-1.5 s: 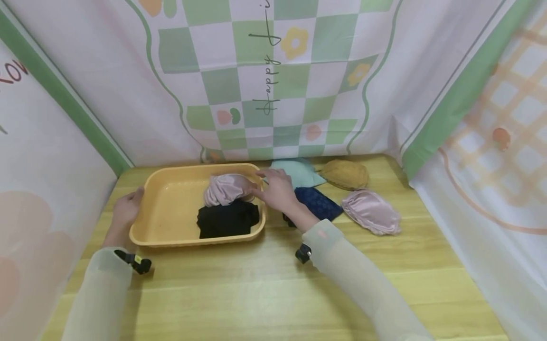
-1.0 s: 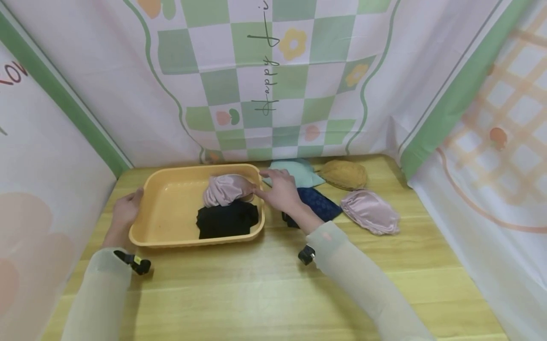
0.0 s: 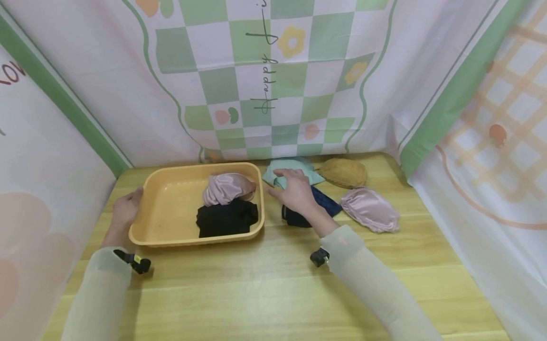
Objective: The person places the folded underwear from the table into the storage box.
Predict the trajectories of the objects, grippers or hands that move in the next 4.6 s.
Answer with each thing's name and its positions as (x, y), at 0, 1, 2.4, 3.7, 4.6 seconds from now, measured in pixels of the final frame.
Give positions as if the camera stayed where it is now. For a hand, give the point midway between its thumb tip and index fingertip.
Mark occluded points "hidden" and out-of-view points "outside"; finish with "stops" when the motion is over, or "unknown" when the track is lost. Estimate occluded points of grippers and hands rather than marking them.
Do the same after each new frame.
navy blue lace bra: (315, 202) (315, 202) (315, 202) (315, 202) (304, 208)
right hand: (282, 180) (289, 178) (301, 179) (318, 189) (321, 199)

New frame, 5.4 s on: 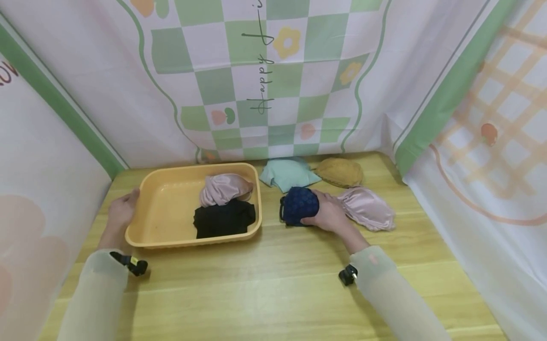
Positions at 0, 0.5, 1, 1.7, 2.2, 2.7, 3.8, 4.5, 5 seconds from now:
navy blue lace bra: (301, 206) (301, 202) (302, 195) (300, 189) (292, 186) (280, 185) (237, 190) (219, 210) (221, 211)
right hand: (318, 205) (319, 203) (320, 199) (317, 193) (309, 187) (296, 188) (255, 194) (236, 203) (240, 207)

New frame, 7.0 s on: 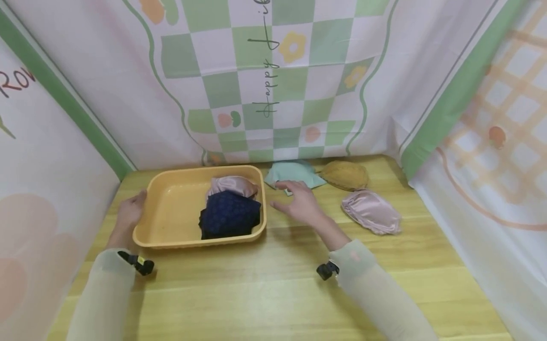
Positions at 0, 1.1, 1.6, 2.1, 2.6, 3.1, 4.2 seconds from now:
right hand: (284, 193) (310, 192) (315, 191) (325, 191) (338, 192) (348, 193) (373, 194)

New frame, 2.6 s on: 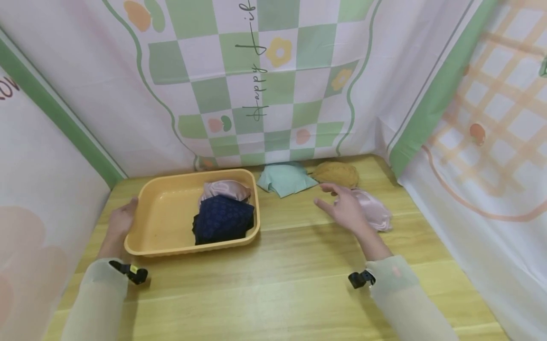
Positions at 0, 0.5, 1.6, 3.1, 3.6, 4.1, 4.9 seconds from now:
pink satin bra: (372, 210) (372, 210) (372, 210) (355, 206) (354, 206) (350, 204) (335, 192)
right hand: (329, 192) (339, 192) (363, 193) (378, 204) (375, 209) (371, 214) (352, 205)

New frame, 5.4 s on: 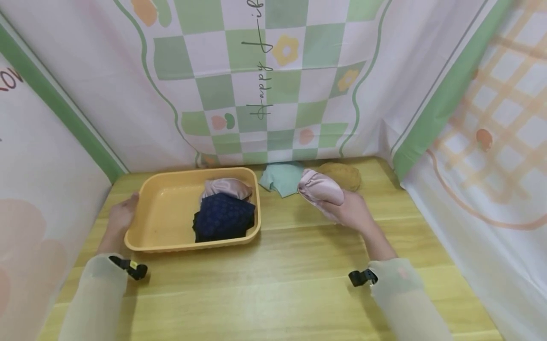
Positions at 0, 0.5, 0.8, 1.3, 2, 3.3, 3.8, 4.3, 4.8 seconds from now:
pink satin bra: (321, 190) (305, 188) (297, 187) (283, 187) (260, 190) (229, 196) (225, 206) (224, 211) (227, 212)
right hand: (335, 201) (319, 197) (313, 198) (301, 199) (281, 201) (252, 202) (244, 204) (244, 208) (250, 204)

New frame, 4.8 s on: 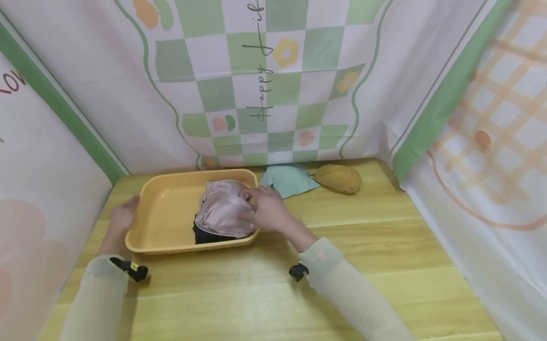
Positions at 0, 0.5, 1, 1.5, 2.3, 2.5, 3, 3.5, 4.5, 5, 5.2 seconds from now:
right hand: (251, 205) (262, 192) (271, 184) (279, 180) (289, 178) (290, 176) (292, 175) (295, 174) (301, 172) stops

